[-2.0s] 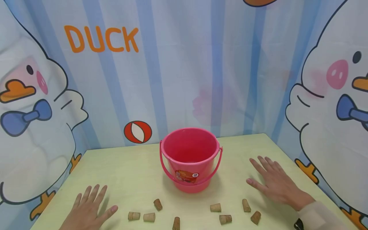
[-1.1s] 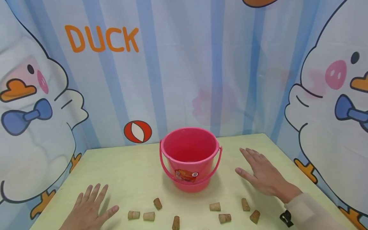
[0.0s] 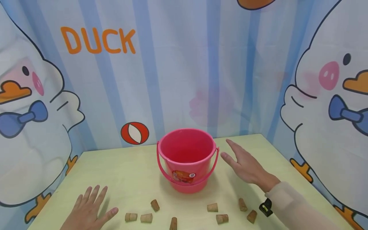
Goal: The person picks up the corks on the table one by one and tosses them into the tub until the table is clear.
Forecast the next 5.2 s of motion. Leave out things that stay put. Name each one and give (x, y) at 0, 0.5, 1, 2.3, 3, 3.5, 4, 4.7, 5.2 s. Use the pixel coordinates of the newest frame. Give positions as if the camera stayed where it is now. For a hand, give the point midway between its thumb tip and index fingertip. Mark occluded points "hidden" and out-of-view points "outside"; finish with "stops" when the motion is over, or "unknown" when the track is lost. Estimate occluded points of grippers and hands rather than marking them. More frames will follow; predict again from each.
pink plastic bucket: (187, 161) (187, 161) (187, 161) (187, 160) (183, 163) (180, 166) stops
left hand: (117, 192) (119, 192) (121, 191) (125, 191) unknown

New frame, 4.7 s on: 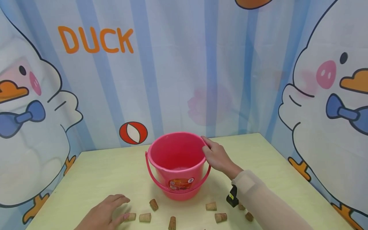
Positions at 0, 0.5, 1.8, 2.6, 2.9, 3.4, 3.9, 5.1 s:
tan cork: (131, 217) (131, 217) (130, 215) (135, 207) (137, 205) (141, 202) (144, 200) (149, 190)
left hand: (136, 203) (136, 207) (135, 209) (139, 204) (141, 202) (145, 199) (148, 196) (152, 187)

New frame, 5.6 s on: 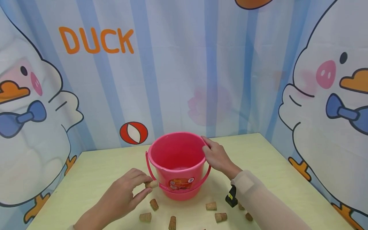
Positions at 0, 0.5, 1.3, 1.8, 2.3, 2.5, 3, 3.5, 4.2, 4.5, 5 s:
tan cork: (152, 184) (153, 177) (158, 168) (162, 164) (166, 161) (167, 159) (170, 158) hidden hidden hidden hidden
left hand: (156, 181) (156, 175) (161, 167) (165, 165) (167, 161) (167, 159) (170, 158) (168, 156) (163, 158) (160, 161) (156, 163)

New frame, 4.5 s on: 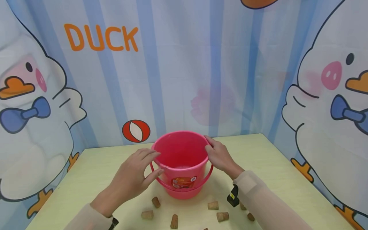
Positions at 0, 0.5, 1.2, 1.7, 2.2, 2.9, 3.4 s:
left hand: (164, 160) (159, 161) (151, 167) (150, 176) (149, 184) (146, 194) (144, 203)

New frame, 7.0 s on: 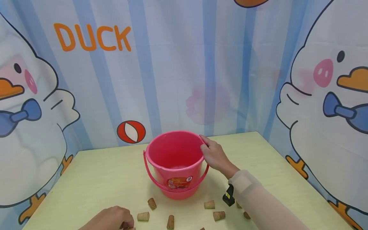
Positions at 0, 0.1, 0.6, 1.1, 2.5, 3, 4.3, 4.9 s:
tan cork: (132, 229) (132, 228) (135, 226) (138, 222) (147, 210) (150, 206) (158, 191) (162, 182)
left hand: (137, 225) (137, 224) (142, 223) (144, 219) (154, 207) (157, 204) (163, 190) (167, 181)

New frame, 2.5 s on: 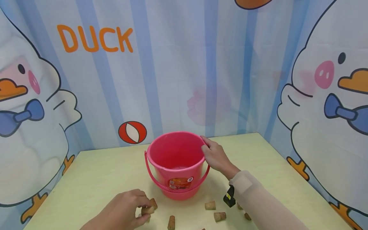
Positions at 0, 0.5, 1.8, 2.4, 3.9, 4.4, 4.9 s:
tan cork: (148, 210) (151, 206) (159, 191) (163, 182) (170, 161) (172, 157) hidden
left hand: (155, 208) (158, 204) (164, 190) (168, 181) (172, 160) (173, 157) (175, 156)

